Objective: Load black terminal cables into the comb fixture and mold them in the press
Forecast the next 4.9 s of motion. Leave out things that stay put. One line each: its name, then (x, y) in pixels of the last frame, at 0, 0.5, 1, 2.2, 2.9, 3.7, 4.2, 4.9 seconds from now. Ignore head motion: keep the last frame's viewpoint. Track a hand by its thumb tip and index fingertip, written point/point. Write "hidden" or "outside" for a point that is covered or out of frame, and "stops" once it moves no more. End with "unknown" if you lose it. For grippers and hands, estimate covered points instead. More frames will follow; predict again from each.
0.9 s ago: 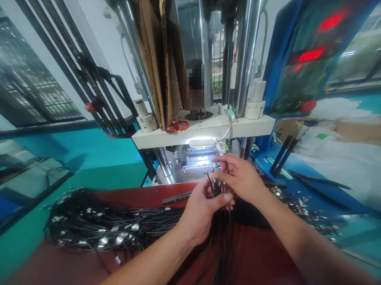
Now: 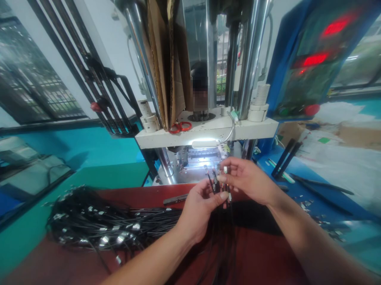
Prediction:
bunch of black terminal cables: (222, 207) (225, 208) (228, 211) (235, 215) (231, 218) (233, 218) (227, 214) (225, 216)
left hand: (230, 193)/(225, 185) (229, 194)/(230, 188) (225, 187)/(229, 191) (249, 235)/(247, 239) (232, 226)/(235, 229) (230, 235)/(231, 220) (227, 215)/(224, 206) (227, 211)/(227, 205)
right hand: (219, 178)/(219, 170) (220, 172)/(218, 166) (218, 179)/(218, 174) (225, 173)/(222, 172) (219, 175)/(217, 173) (222, 173)/(219, 169) (219, 178)/(214, 168) (213, 186)/(212, 162)

